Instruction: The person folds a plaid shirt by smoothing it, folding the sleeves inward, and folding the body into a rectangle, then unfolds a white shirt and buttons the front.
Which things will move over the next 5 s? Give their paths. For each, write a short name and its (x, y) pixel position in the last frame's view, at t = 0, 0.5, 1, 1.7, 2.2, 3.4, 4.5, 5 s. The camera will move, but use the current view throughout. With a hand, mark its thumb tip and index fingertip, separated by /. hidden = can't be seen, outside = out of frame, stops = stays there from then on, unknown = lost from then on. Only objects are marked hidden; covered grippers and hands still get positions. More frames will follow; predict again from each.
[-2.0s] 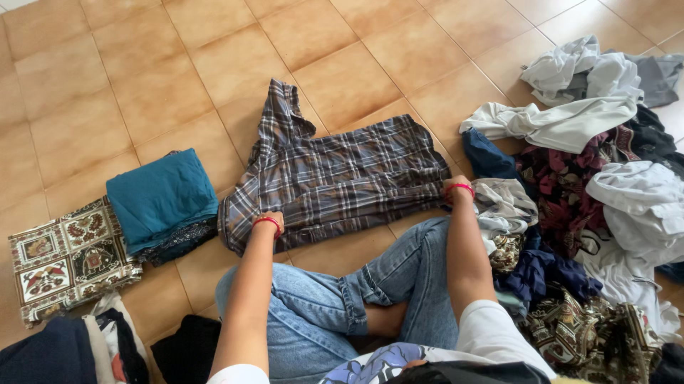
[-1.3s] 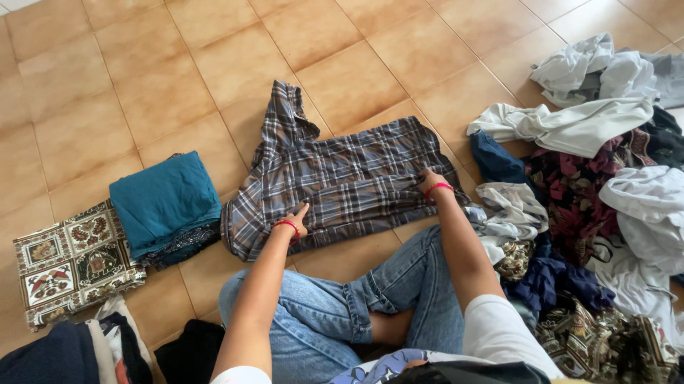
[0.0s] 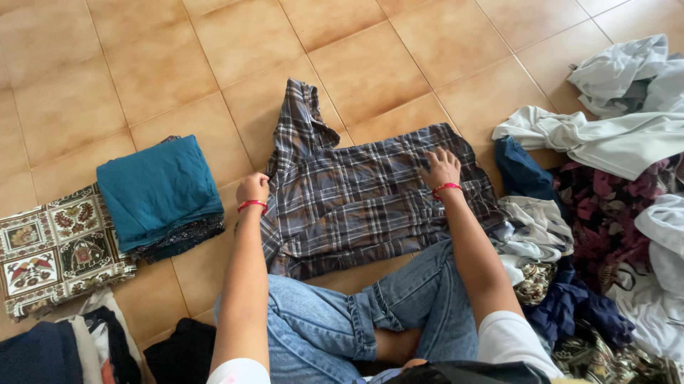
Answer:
left hand: (263, 178)/(264, 178) (280, 185)/(265, 174) (284, 189)/(275, 184) (248, 170)/(246, 171) (273, 178)/(261, 177) (254, 159)/(246, 162) (274, 166)/(265, 158) (266, 151)/(260, 140)
right hand: (418, 170)/(427, 149) (419, 167)/(427, 150) (419, 169)/(427, 150) (419, 171)/(427, 150) (420, 171)/(429, 149) (419, 171)/(427, 150) (430, 135)/(448, 117) (431, 131)/(424, 122)

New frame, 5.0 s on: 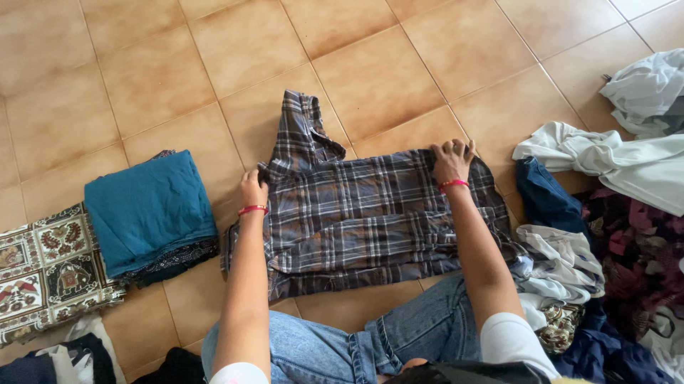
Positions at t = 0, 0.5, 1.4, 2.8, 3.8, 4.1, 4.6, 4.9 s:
gray and brown plaid shirt: (370, 219) (370, 217) (360, 219) (367, 248) (357, 224) (356, 223) (356, 226) (355, 230)
left hand: (264, 176)/(258, 165) (263, 180)/(259, 175) (250, 182)/(242, 179) (291, 263)/(276, 263) (280, 239)/(268, 233) (282, 254)/(265, 241) (271, 265)/(269, 253) (270, 268)/(258, 242)
right hand: (441, 157)/(433, 148) (443, 156)/(437, 151) (451, 167)/(449, 159) (470, 229)/(487, 209) (471, 211)/(480, 206) (480, 208)/(490, 210) (477, 217)/(485, 212) (487, 220)/(500, 204)

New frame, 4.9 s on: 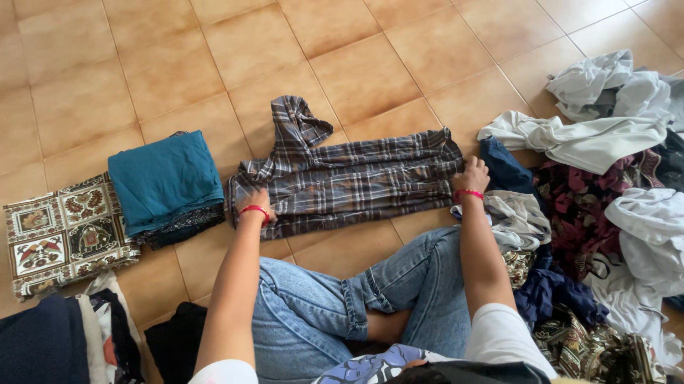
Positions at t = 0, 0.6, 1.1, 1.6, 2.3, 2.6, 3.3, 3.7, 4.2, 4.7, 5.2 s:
gray and brown plaid shirt: (347, 182) (350, 180) (355, 178) (366, 172) (366, 175) (360, 180) (361, 187) (361, 181) (354, 188) stops
left hand: (273, 219)/(262, 197) (282, 195)/(281, 191) (276, 187)/(268, 180) (284, 196)/(271, 186) (278, 187)/(274, 178) (282, 181)/(274, 178) (268, 177)/(265, 180) (268, 180)/(255, 179) (296, 212)/(301, 192) (291, 199)/(297, 196) (280, 202)/(284, 201)
right hand: (459, 171)/(469, 157) (432, 166)/(430, 158) (410, 163)/(415, 149) (282, 114)/(307, 99) (318, 197)/(326, 185) (265, 247)/(278, 218) (463, 257)/(449, 249) (440, 265)/(435, 264) (415, 241)/(437, 229) (445, 254)/(437, 248) (424, 243)/(428, 237)

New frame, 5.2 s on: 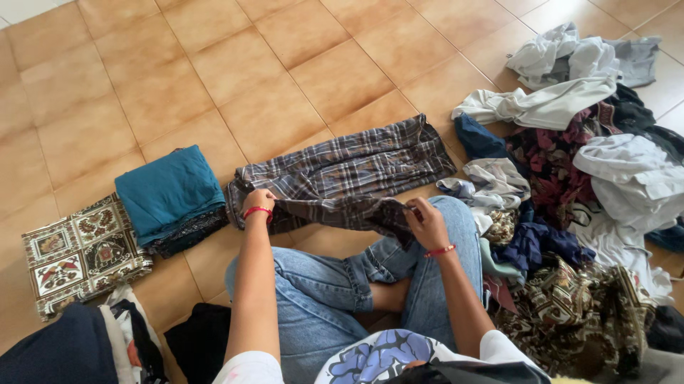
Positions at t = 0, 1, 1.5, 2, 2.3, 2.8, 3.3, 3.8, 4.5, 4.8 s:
left hand: (272, 201)/(276, 199) (261, 155)/(260, 159) (308, 157)/(296, 145) (312, 175)/(295, 161) (249, 159)/(242, 158) (234, 168)/(235, 164) (244, 168)/(246, 174) (242, 169)/(239, 168) (252, 176)/(250, 167) (252, 176)/(250, 165)
right hand: (407, 214)/(409, 208) (408, 125)/(406, 120) (403, 127)/(402, 138) (405, 157)/(394, 147) (402, 157)/(402, 153) (406, 132)/(409, 127) (410, 128)/(409, 124) (414, 126)/(412, 119) (392, 121)/(401, 111) (404, 116)/(410, 116)

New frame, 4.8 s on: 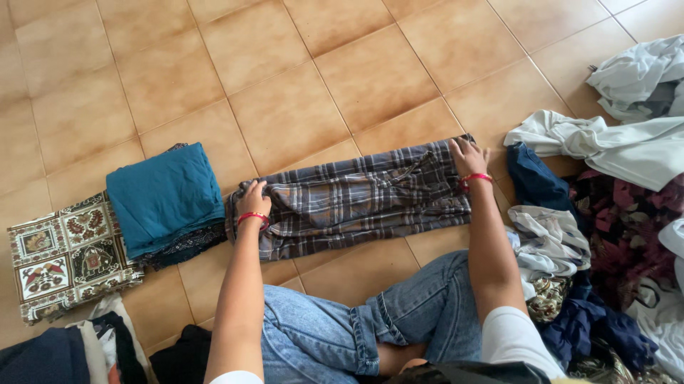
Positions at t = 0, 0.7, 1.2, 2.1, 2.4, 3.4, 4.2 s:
left hand: (265, 195)/(264, 180) (345, 243)/(338, 208) (339, 249)/(332, 211) (338, 226)/(330, 197) (343, 224)/(333, 196) (391, 204)/(387, 185) (437, 173)/(438, 171)
right hand: (449, 144)/(457, 141) (442, 180)/(451, 182) (436, 176)/(446, 174) (446, 161)/(456, 166) (442, 169)/(451, 155) (488, 189)/(508, 184) (465, 182)/(474, 176)

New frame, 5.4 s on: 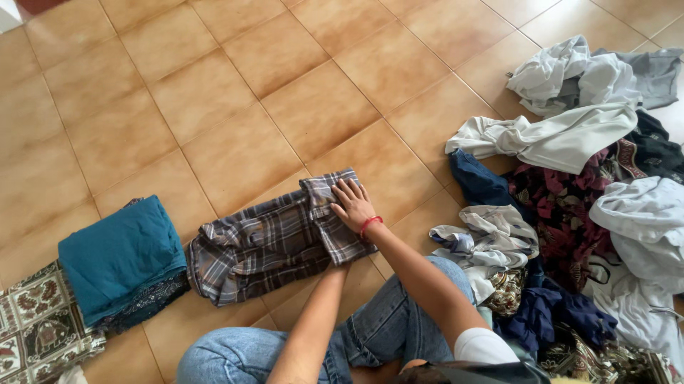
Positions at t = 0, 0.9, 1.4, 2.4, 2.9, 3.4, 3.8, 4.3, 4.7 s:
gray and brown plaid shirt: (286, 235) (283, 245) (287, 243) (284, 241) (290, 248) (310, 254) (306, 252) (304, 254) (314, 239)
left hand: (363, 230)/(352, 207) (313, 244)/(314, 237) (326, 230)/(319, 221) (339, 210)/(325, 199) (331, 225)/(317, 211) (347, 258)/(333, 239) (333, 252)/(327, 231) (313, 283)/(314, 281) (284, 243)/(277, 254)
right hand: (332, 206)/(334, 186) (340, 227)/(336, 218) (335, 236)/(334, 224) (351, 199)/(351, 194) (338, 225)/(343, 209) (326, 246)/(320, 231) (314, 265)/(315, 234) (311, 270)/(326, 234) (353, 239)/(353, 244)

